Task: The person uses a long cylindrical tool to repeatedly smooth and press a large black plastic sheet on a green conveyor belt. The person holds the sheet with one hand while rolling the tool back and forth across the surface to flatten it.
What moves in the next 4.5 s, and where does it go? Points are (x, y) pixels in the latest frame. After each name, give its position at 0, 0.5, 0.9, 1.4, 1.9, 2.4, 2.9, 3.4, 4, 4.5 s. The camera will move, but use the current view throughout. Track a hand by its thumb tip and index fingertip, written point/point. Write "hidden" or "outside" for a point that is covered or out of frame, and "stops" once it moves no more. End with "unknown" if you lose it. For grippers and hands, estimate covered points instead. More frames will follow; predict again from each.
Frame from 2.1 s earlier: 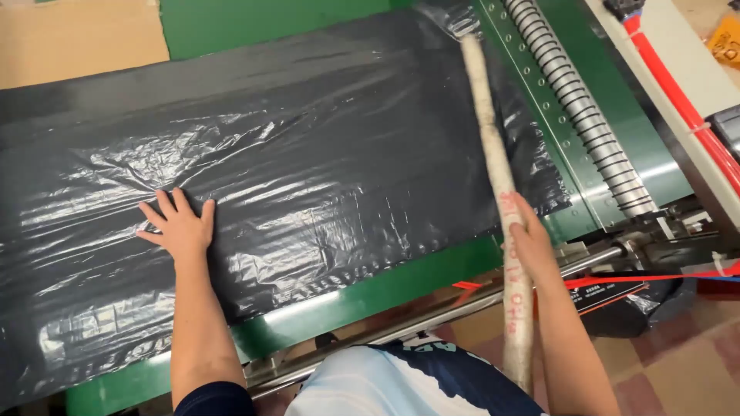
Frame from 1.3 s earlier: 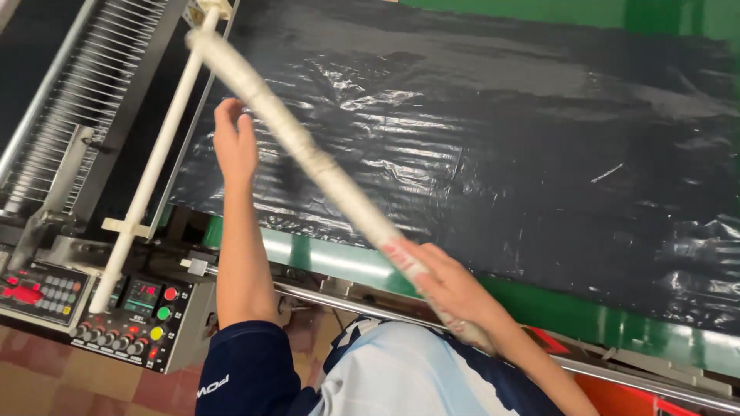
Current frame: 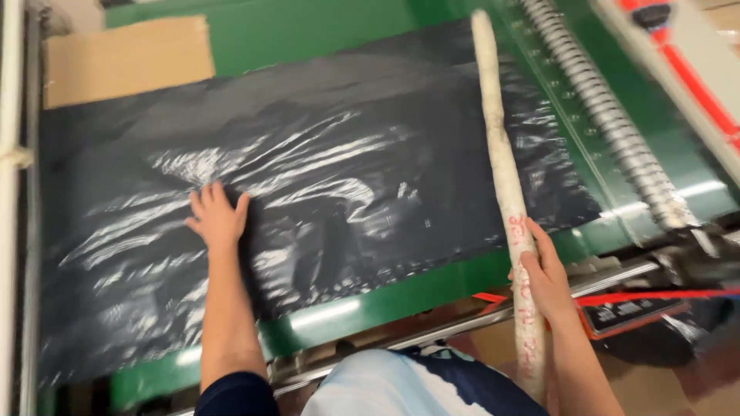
long white wrapped stick with red writing: (511, 208) (221, 288) (353, 214) (509, 202) (557, 230) (234, 226) (539, 206) (552, 203) (227, 268) (501, 201)
black plastic sheet: (301, 191) (325, 188) (302, 200) (306, 198) (302, 196) (306, 191) (295, 204) (298, 195) (314, 181) (290, 192)
left hand: (245, 196)/(217, 184) (105, 244)/(99, 243) (181, 214)/(167, 214) (297, 200)/(273, 183) (302, 200)/(276, 184) (77, 199)/(73, 183) (327, 213)/(310, 210) (385, 259)/(370, 218) (15, 200)/(36, 194) (267, 182)/(243, 170)
right hand: (528, 253)/(528, 219) (333, 327)/(299, 303) (402, 270)/(389, 243) (517, 277)/(521, 243) (560, 253)/(564, 226) (372, 298)/(347, 275) (568, 268)/(563, 233) (577, 253)/(572, 222) (331, 301)/(299, 285) (503, 239)/(505, 219)

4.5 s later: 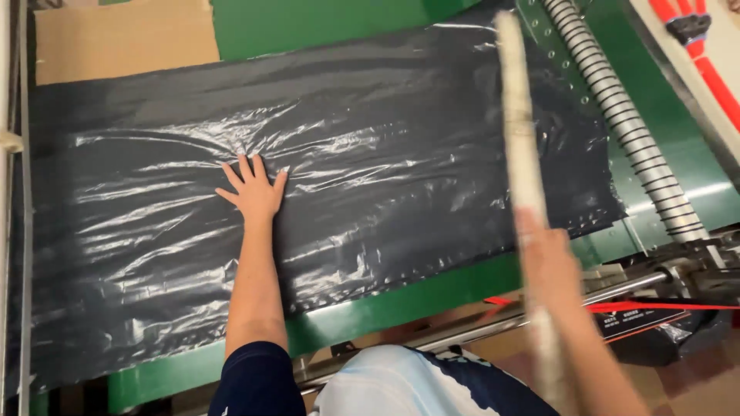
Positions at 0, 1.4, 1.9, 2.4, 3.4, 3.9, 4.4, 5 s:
long white wrapped stick with red writing: (527, 202) (339, 223) (512, 204) (541, 185) (312, 236) (353, 207) (352, 198) (168, 281)
black plastic sheet: (312, 185) (339, 194) (317, 188) (326, 188) (610, 173) (610, 173) (610, 173) hidden
left hand: (282, 172)/(256, 158) (160, 193)/(144, 190) (299, 190)/(271, 174) (301, 191)/(274, 172) (212, 241)/(186, 222) (229, 236)/(218, 222) (250, 239)/(240, 222) (111, 273)/(100, 262)
right hand: (529, 241)/(531, 221) (389, 271)/(373, 245) (522, 257)/(520, 228) (543, 196)/(545, 175) (397, 298)/(417, 318) (434, 297)/(403, 275) (413, 287)/(395, 261) (283, 337)/(254, 310)

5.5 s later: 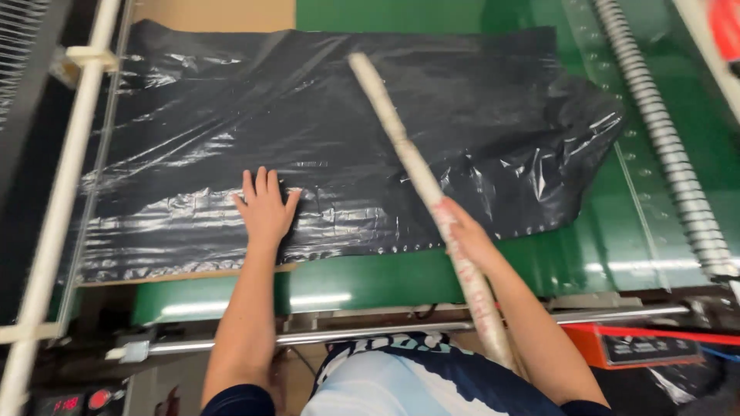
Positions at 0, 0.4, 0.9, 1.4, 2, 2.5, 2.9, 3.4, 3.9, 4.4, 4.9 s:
long white wrapped stick with red writing: (430, 196) (584, 222) (599, 212) (565, 215) (272, 242) (481, 187) (569, 213) (606, 197) (388, 171) (560, 207) (548, 193)
black plastic sheet: (341, 150) (351, 153) (362, 152) (385, 157) (421, 151) (388, 153) (369, 157) (373, 166) (369, 152) (378, 157) (356, 160)
left hand: (297, 193)/(273, 174) (387, 251)/(379, 209) (422, 240)/(428, 245) (431, 259)/(433, 252) (162, 203)/(154, 195) (283, 150)/(263, 137) (319, 162)/(296, 144) (448, 213)/(448, 215) (534, 248)/(542, 240) (361, 176)/(345, 147) (357, 180)/(334, 156)
right hand: (454, 227)/(446, 198) (592, 242)/(596, 214) (615, 257)/(618, 225) (584, 259)/(588, 225) (350, 290)/(324, 260) (490, 218)/(491, 193) (572, 221)/(577, 194) (611, 219)/(616, 187) (458, 262)/(440, 233) (569, 229)/(570, 203) (550, 211)/(551, 186)

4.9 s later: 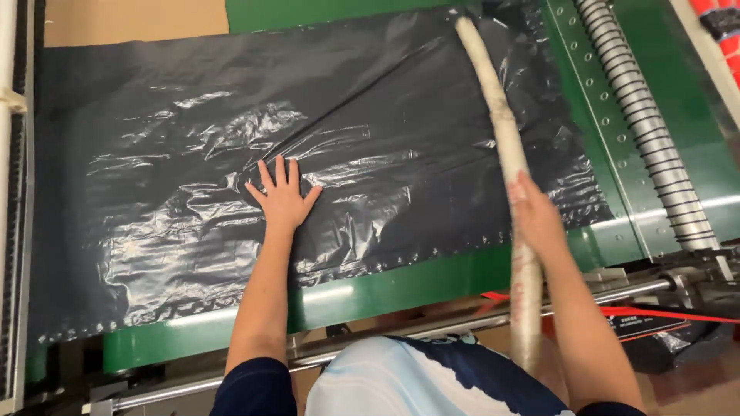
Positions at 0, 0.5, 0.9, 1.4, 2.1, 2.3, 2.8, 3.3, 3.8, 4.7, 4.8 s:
long white wrapped stick with red writing: (516, 179) (421, 156) (386, 180) (458, 204) (515, 148) (290, 170) (532, 185) (598, 183) (513, 183) (505, 197) (487, 200)
black plastic sheet: (312, 168) (324, 156) (321, 172) (306, 173) (318, 165) (318, 165) (311, 174) (306, 169) (322, 157) (329, 158) (332, 159)
left hand: (319, 186)/(293, 163) (261, 159)/(244, 138) (216, 140)/(189, 129) (303, 164)/(270, 146) (254, 153)/(220, 125) (102, 156)/(82, 135) (272, 184)/(243, 168) (507, 197)/(507, 185) (518, 240)/(531, 208) (419, 242)/(417, 208) (426, 232)/(419, 197)
right hand: (519, 199)/(519, 171) (450, 218)/(444, 180) (410, 227)/(406, 209) (471, 236)/(462, 211) (521, 221)/(523, 185) (416, 249)/(401, 214) (536, 199)/(538, 177) (601, 212)/(608, 170) (533, 245)/(529, 210) (517, 251)/(517, 221) (494, 239)/(494, 213)

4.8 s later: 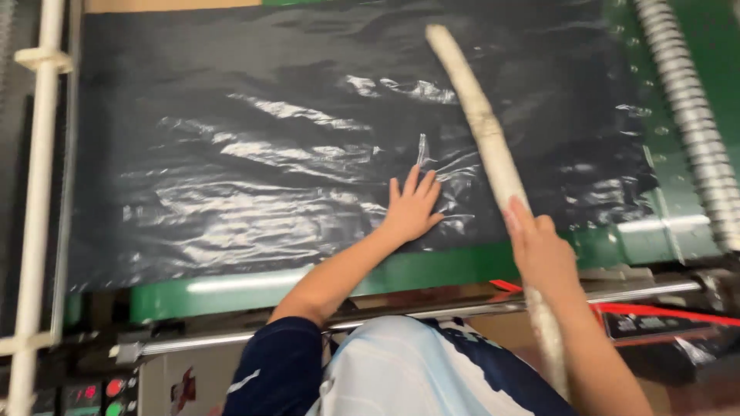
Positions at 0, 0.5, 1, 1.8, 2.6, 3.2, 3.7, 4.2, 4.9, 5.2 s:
long white wrapped stick with red writing: (506, 187) (358, 158) (361, 176) (430, 183) (288, 189) (582, 185) (422, 150) (210, 241) (585, 192) (520, 185)
black plastic sheet: (353, 139) (364, 140) (349, 135) (339, 148) (371, 142) (343, 149) (377, 147) (377, 147) (330, 145) (343, 144)
left hand: (442, 217)/(437, 182) (236, 194)/(233, 174) (155, 122)/(156, 120) (299, 135)/(267, 113) (91, 117)/(87, 109) (296, 156)/(268, 138) (245, 158)/(235, 141) (114, 212)/(98, 195) (305, 144)/(280, 126) (311, 142)/(283, 125)
right hand: (511, 226)/(513, 201) (389, 216)/(381, 188) (397, 226)/(383, 201) (441, 212)/(447, 217) (388, 268)/(364, 247) (584, 192)/(593, 170) (454, 211)/(448, 179) (332, 293)/(304, 267) (578, 225)/(592, 198) (525, 215)/(531, 193)

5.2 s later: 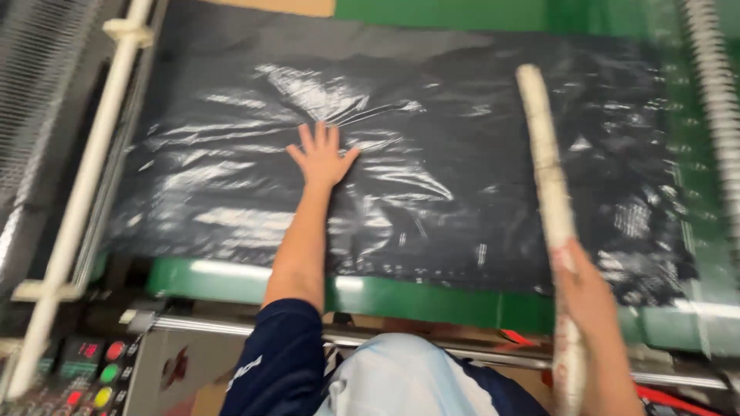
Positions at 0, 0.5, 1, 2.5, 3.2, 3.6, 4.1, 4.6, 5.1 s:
long white wrapped stick with red writing: (560, 231) (311, 196) (509, 207) (298, 219) (435, 195) (455, 195) (355, 189) (259, 215) (557, 251)
black plastic sheet: (393, 156) (400, 174) (402, 163) (426, 172) (426, 172) (426, 172) (426, 172) hidden hidden
black plastic sheet: hidden hidden hidden hidden hidden hidden hidden (231, 141) (323, 155)
left hand: (358, 148)/(334, 127) (172, 148)/(174, 134) (279, 142)/(260, 129) (238, 174)/(234, 162) (298, 187)/(298, 195) (296, 198)/(300, 198) (271, 191)/(251, 170) (212, 182)/(204, 171) (324, 183)/(306, 160)
right hand: (560, 262)/(569, 241) (380, 259)/(360, 230) (516, 235)/(511, 217) (378, 288)/(355, 256) (444, 267)/(448, 230) (454, 262)/(460, 229) (385, 264)/(383, 228) (303, 260)/(290, 230) (559, 260)/(555, 257)

